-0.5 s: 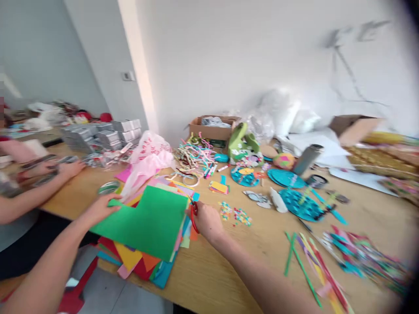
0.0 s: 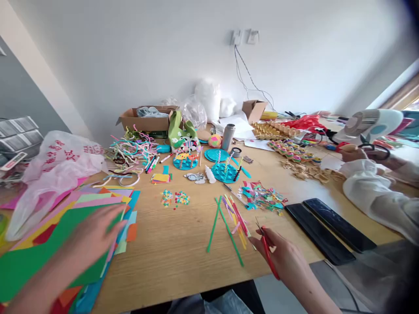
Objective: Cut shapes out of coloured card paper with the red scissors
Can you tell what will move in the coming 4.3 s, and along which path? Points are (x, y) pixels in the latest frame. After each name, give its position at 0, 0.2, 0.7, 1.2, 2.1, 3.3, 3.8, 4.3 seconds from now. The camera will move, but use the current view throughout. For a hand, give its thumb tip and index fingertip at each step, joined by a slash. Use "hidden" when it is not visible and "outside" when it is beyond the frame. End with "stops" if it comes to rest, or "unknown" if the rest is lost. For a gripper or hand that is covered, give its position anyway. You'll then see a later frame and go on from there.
red scissors: (266, 247) (276, 246) (255, 242) (252, 229) (251, 250) hidden (266, 237) (253, 234)
bunch of coloured paper strips: (231, 222) (231, 222) (236, 224) (239, 223) (244, 217) (241, 221) (226, 217) (223, 214)
right hand: (251, 237)/(255, 238) (266, 236)/(266, 237) (253, 236)/(250, 235) (247, 222)/(248, 224) (253, 259)/(258, 266) unknown

